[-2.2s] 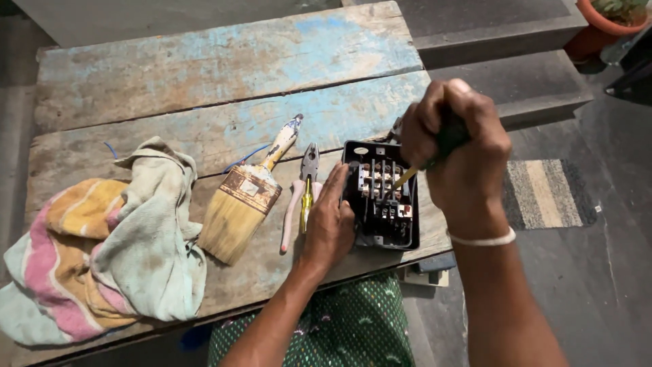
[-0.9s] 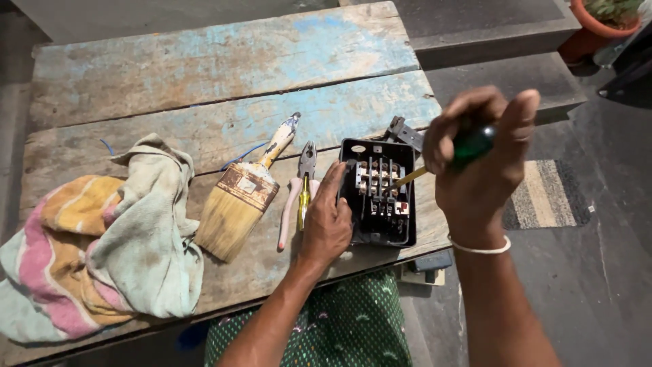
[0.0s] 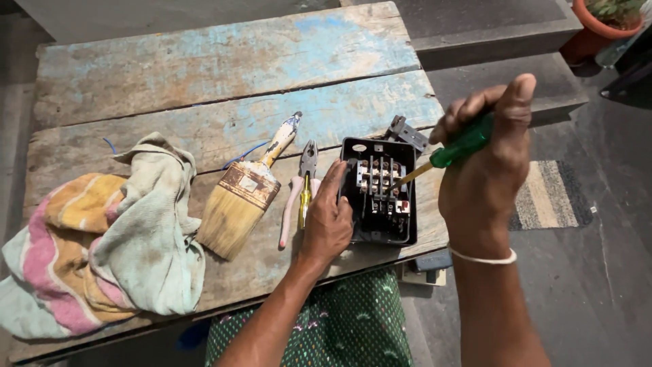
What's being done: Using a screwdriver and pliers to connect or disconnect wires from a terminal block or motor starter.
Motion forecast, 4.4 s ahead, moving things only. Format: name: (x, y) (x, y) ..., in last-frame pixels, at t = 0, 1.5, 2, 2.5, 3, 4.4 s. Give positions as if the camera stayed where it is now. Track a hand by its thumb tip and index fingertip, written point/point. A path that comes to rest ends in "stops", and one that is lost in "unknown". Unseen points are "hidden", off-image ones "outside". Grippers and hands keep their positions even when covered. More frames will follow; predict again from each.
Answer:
green-handled screwdriver: (441, 158) (451, 169) (445, 168) (427, 178) (416, 157) (404, 155)
right hand: (533, 90)/(475, 126) (567, 115)/(496, 162) (542, 110)/(483, 163) (502, 123)/(455, 177) (484, 82)/(439, 136) (464, 93)/(424, 128)

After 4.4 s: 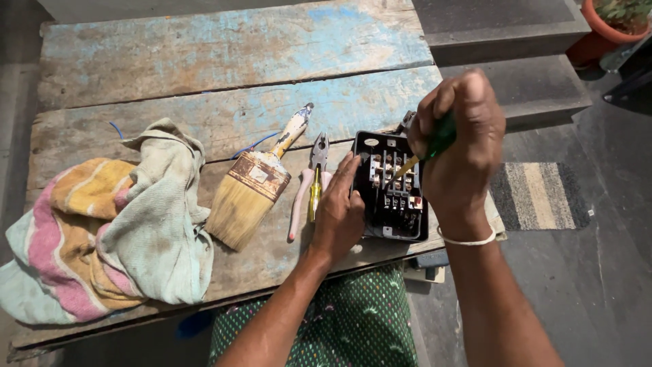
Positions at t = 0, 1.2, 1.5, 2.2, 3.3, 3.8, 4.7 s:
green-handled screwdriver: (424, 153) (430, 147) (426, 151) (429, 142) (450, 157) (445, 148) (457, 156)
left hand: (352, 196)/(353, 158) (351, 196)/(352, 156) (350, 197)/(354, 160) (356, 190)/(363, 160) (351, 194)/(363, 163) (352, 195)/(363, 164) (351, 196)/(360, 181)
right hand: (494, 92)/(445, 126) (502, 74)/(455, 116) (471, 73)/(453, 126) (490, 81)/(447, 116) (538, 83)/(450, 128) (514, 89)/(465, 116) (572, 101)/(504, 144)

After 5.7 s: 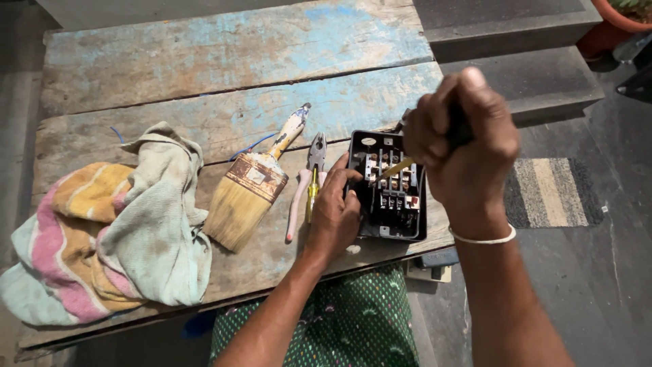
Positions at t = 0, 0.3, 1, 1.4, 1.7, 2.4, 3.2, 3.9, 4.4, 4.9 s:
green-handled screwdriver: (424, 154) (426, 158) (396, 145) (404, 148) (404, 146) (403, 149) (413, 152) (415, 156) (435, 161) (503, 177)
left hand: (349, 196)/(357, 179) (349, 197)/(356, 180) (347, 193)/(359, 172) (357, 188)/(374, 175) (345, 199)/(375, 175) (349, 194)/(347, 151) (350, 195)/(351, 156) (349, 199)/(360, 172) (384, 220)/(377, 194) (384, 222)/(387, 192)
right hand: (476, 78)/(450, 138) (521, 87)/(465, 127) (433, 69)/(410, 109) (462, 69)/(425, 119) (462, 64)/(423, 115) (453, 81)/(416, 121) (458, 66)/(420, 117) (472, 83)/(431, 123) (516, 82)/(445, 140) (570, 123)/(521, 158)

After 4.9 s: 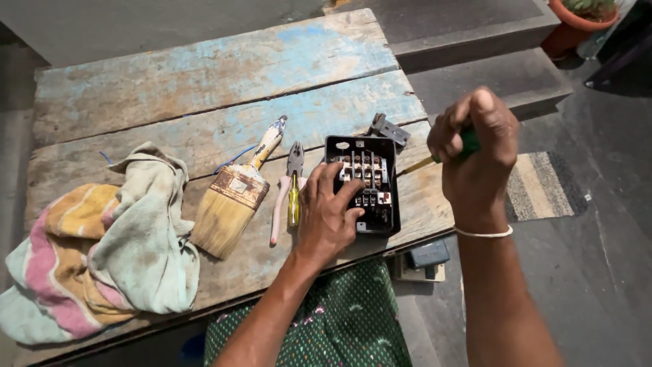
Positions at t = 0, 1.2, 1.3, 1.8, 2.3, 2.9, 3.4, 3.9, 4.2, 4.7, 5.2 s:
green-handled screwdriver: (444, 153) (438, 139) (436, 138) (442, 134) (421, 118) (419, 113) (414, 116) (423, 114) (424, 111) (436, 112) (426, 110)
left hand: (360, 212)/(360, 184) (360, 211)/(359, 190) (360, 212)/(358, 190) (359, 210)/(338, 165) (358, 208)/(338, 163) (355, 210)/(338, 165) (358, 208)/(341, 165) stops
right hand: (488, 99)/(459, 135) (517, 85)/(469, 115) (517, 84)/(468, 113) (527, 83)/(464, 113) (462, 54)/(429, 89) (468, 35)/(443, 85) (445, 39)/(428, 87) (465, 38)/(446, 78) (472, 52)/(436, 85) (500, 43)/(460, 77) (425, 58)/(454, 85)

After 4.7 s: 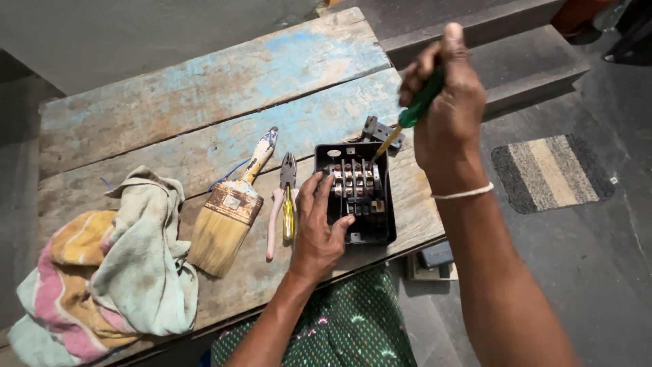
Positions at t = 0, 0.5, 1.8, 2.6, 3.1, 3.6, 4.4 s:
green-handled screwdriver: (407, 118) (396, 117) (381, 137) (461, 92) (375, 151) (375, 148) (383, 153)
left hand: (351, 218)/(329, 177) (352, 216)/(328, 177) (349, 218)/(334, 190) (348, 220)/(348, 197) (347, 221)/(348, 199) (346, 221)/(334, 199) (338, 221)/(334, 226)
right hand: (463, 44)/(429, 81) (388, 66)/(423, 89) (388, 122)/(390, 111) (475, 45)/(483, 54) (373, 165)/(370, 156) (371, 164)/(363, 153) (379, 156)/(375, 151)

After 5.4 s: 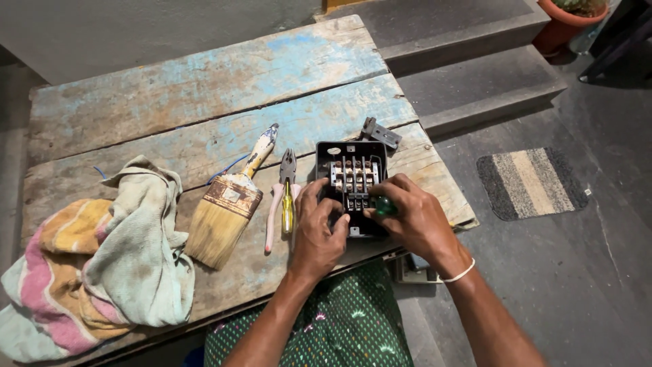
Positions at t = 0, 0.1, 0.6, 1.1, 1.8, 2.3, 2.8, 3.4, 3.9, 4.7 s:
green-handled screwdriver: (383, 206) (385, 203) (387, 211) (393, 200) (389, 203) (384, 208) (379, 213) (392, 209) (425, 186) (426, 167)
black motor starter box with terminal block: (352, 190) (352, 190) (352, 190) (352, 190) (352, 190) (352, 190) (352, 190) (352, 190) (354, 189) (355, 203)
small black relay block with wire and red button: (363, 205) (363, 204) (362, 213) (363, 201) (348, 202) (294, 146) (297, 114) (308, 121) stops
left hand: (348, 218)/(339, 213) (348, 219)/(340, 213) (352, 225)/(339, 219) (353, 219)/(343, 190) (336, 220)/(332, 198) (287, 162)/(275, 150) (287, 125)/(279, 114) (300, 139)/(289, 119) (325, 199)/(312, 161) (316, 207)/(319, 167)
right hand: (366, 214)/(371, 193) (367, 212)/(371, 195) (367, 222)/(373, 205) (369, 208)/(374, 185) (358, 210)/(362, 186) (359, 207)/(360, 193) (357, 210)/(361, 197) (366, 202)/(369, 195) (451, 143)/(433, 154) (502, 130)/(454, 146)

